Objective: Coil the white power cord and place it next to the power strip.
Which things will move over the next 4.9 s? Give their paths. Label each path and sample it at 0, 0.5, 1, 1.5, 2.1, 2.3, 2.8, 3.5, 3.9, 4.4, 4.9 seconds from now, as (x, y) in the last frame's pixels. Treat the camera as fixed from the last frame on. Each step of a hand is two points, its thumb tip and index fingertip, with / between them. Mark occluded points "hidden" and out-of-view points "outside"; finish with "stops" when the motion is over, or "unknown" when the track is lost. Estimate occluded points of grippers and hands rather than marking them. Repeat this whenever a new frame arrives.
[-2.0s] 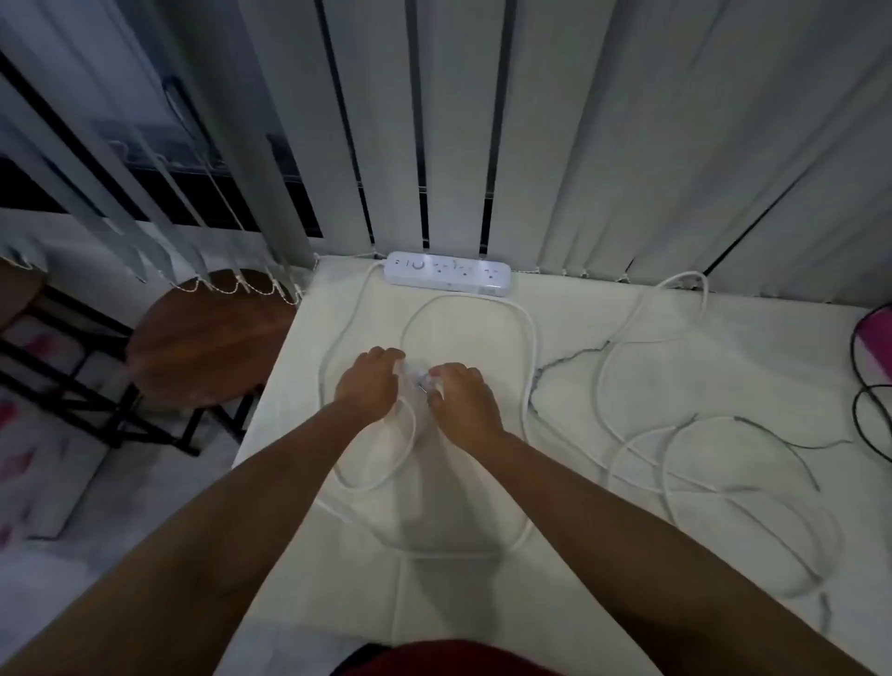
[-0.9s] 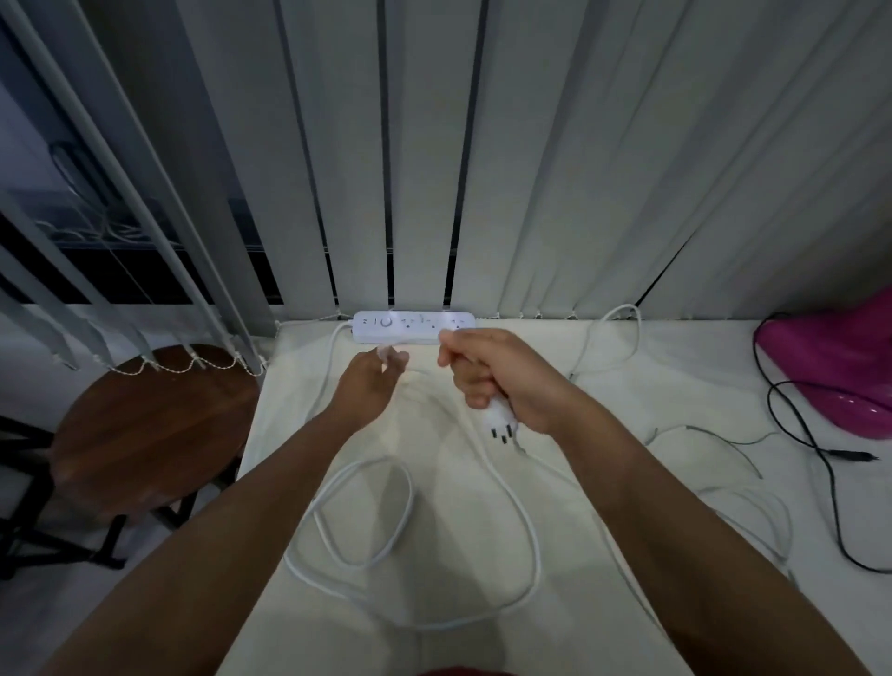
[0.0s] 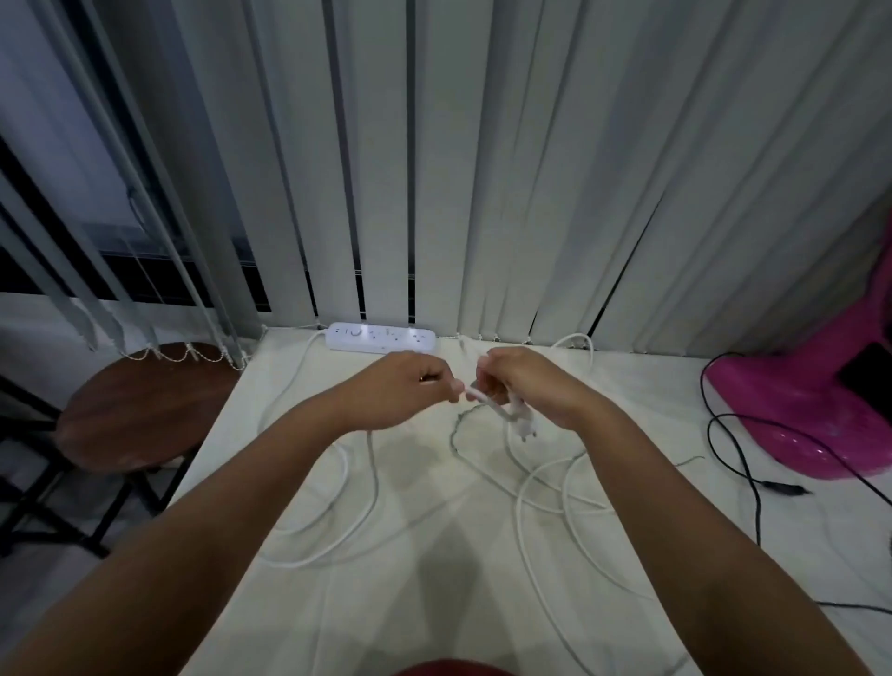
white power cord with plug: (477, 394) (442, 371) (479, 386) (510, 324) (421, 402) (429, 409) (357, 401) (394, 316) (430, 306) (358, 354) (319, 384)
left hand: (464, 378)/(454, 401) (407, 378)/(415, 399) (436, 346)/(442, 390) (379, 445)/(375, 438) (404, 398)/(368, 397) (380, 421)/(345, 425) (357, 327)/(319, 342) (372, 390)/(369, 425) (349, 417)/(349, 418) (342, 323)/(338, 335) (313, 282)/(296, 324)
right hand: (482, 362)/(478, 384) (493, 357)/(494, 380) (506, 328)/(522, 355) (572, 279)/(570, 294) (430, 335)/(422, 373) (442, 326)/(430, 355) (362, 340)/(360, 379) (446, 284)/(425, 298) (467, 254)/(441, 284) (365, 299)/(359, 332) (339, 314)/(333, 337)

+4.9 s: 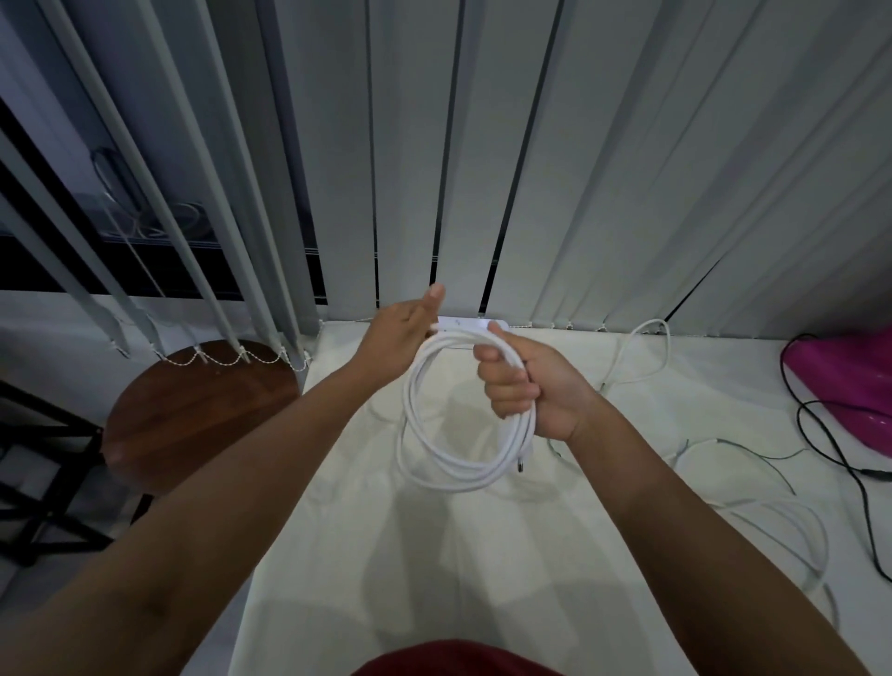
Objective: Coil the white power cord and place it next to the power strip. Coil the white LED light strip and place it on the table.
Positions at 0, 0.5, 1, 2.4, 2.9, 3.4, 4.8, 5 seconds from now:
white power cord with plug: (466, 410) (516, 319) (502, 301) (407, 366) (408, 364) (418, 362) (442, 377) (442, 377)
white cable with exposed wires (LED strip): (697, 467) (697, 467) (697, 467) (697, 467) (697, 467) (697, 467) (667, 487) (665, 453)
left hand: (443, 288)/(418, 336) (426, 389)/(428, 390) (422, 427)/(434, 413) (377, 354)/(379, 352) (377, 357)/(377, 348) (399, 376)/(393, 353) (656, 451)/(649, 450) (672, 431)/(664, 432)
right hand: (485, 328)/(490, 359) (569, 286)/(571, 302) (496, 298)/(481, 313) (436, 393)/(424, 375) (436, 380)/(427, 360) (456, 385)/(460, 357) (716, 491)/(720, 519) (724, 452)/(698, 476)

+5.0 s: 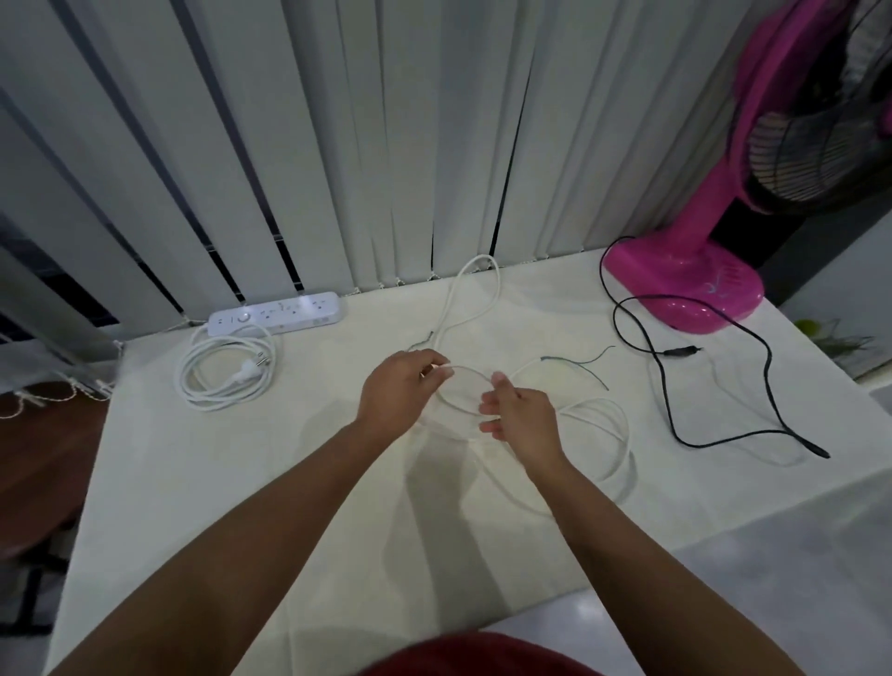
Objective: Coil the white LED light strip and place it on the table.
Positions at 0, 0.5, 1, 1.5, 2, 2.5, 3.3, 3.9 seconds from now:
white cable with exposed wires (LED strip): (488, 383) (491, 396) (506, 390) (495, 379) (487, 366) (492, 372) (478, 388) (502, 347)
left hand: (449, 367)/(447, 369) (427, 405)/(446, 393) (455, 313)/(463, 318) (421, 295)/(428, 309) (405, 285)/(410, 301) (511, 311)/(493, 314) (464, 290)/(454, 314) (463, 360)/(456, 380)
right hand: (497, 373)/(482, 402) (492, 325)/(476, 332) (496, 312)/(473, 341) (583, 212)/(522, 213) (709, 138)/(669, 104) (539, 189)/(514, 192) (517, 300)/(505, 335) (613, 218)/(621, 232)

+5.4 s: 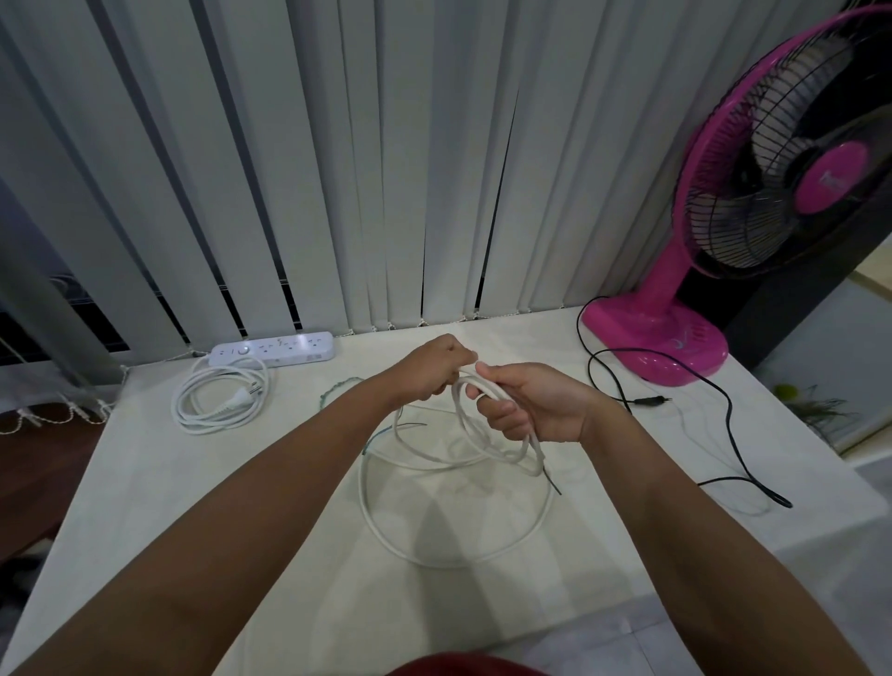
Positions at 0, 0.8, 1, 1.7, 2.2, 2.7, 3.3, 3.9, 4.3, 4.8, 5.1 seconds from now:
white cable with exposed wires (LED strip): (481, 432) (496, 314) (529, 304) (581, 357) (557, 362) (544, 301) (579, 260) (559, 320) (547, 356) (552, 350) (551, 331)
left hand: (475, 353)/(461, 363) (451, 340)/(458, 402) (493, 413)/(491, 422) (566, 337)/(556, 360) (526, 262)/(523, 302) (490, 259)/(509, 305) (487, 359)/(478, 366) (557, 302)/(546, 308) (514, 310)/(483, 332) (495, 306)/(477, 333) (511, 322)/(516, 327)
right hand: (473, 366)/(471, 398) (562, 247)/(559, 254) (603, 235)/(594, 242) (578, 288)/(572, 312) (549, 306)/(560, 332) (568, 245)/(581, 255) (627, 206)/(619, 215) (541, 276)/(536, 300) (520, 311)/(536, 335) (549, 277)/(564, 314) (568, 262)/(581, 289)

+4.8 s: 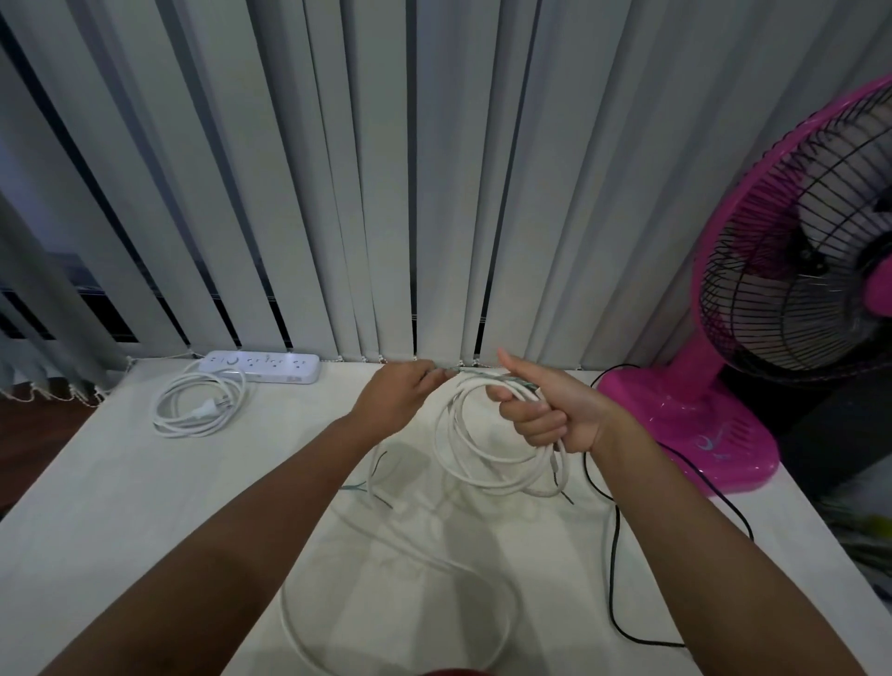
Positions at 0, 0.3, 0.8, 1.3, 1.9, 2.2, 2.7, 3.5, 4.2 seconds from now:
white cable with exposed wires (LED strip): (495, 435) (495, 412) (527, 360) (574, 331) (534, 361) (503, 416) (494, 394) (568, 354) (472, 420)
left hand: (448, 367)/(425, 394) (459, 390)/(461, 398) (446, 365)/(463, 372) (470, 443)/(463, 450) (505, 364)/(494, 391) (481, 349)/(454, 364) (445, 313)/(440, 368) (478, 399)/(459, 422) (461, 322)/(426, 361)
right hand: (496, 349)/(505, 397) (526, 335)/(530, 371) (566, 311)/(571, 329) (642, 289)/(630, 302) (518, 324)/(519, 348) (483, 350)/(492, 397) (531, 313)/(529, 355) (577, 289)/(577, 319) (466, 342)/(478, 386)

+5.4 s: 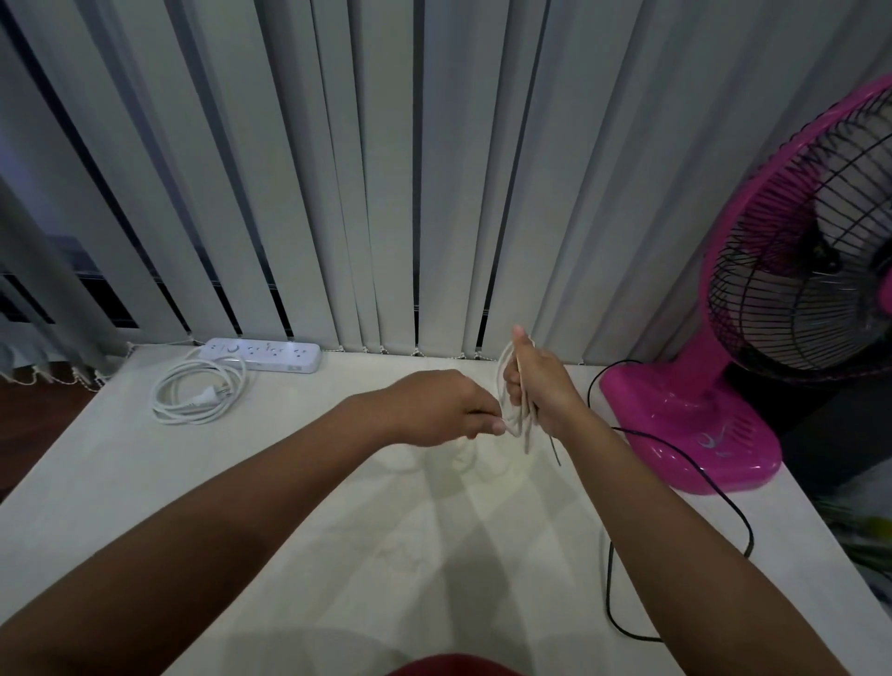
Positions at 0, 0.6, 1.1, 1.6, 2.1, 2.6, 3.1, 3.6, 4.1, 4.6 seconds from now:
white cable with exposed wires (LED strip): (516, 397) (472, 457) (486, 452) (489, 455) (498, 465) (493, 468) (487, 466) (474, 452) (478, 451) (470, 445)
left hand: (503, 423)/(486, 437) (483, 369)/(458, 380) (481, 368)/(479, 398) (463, 405)/(474, 403) (454, 436)/(468, 408) (448, 425)/(461, 424) (443, 432)/(452, 437) (444, 434)/(439, 434) (438, 432)/(450, 375) (433, 406)/(446, 383)
right hand: (515, 326)/(517, 367) (486, 351)/(479, 426) (503, 335)/(501, 420) (489, 340)/(496, 423) (476, 357)/(499, 434) (466, 360)/(487, 435) (461, 365)/(482, 434) (472, 349)/(476, 418) (488, 350)/(483, 413) (492, 346)/(477, 408)

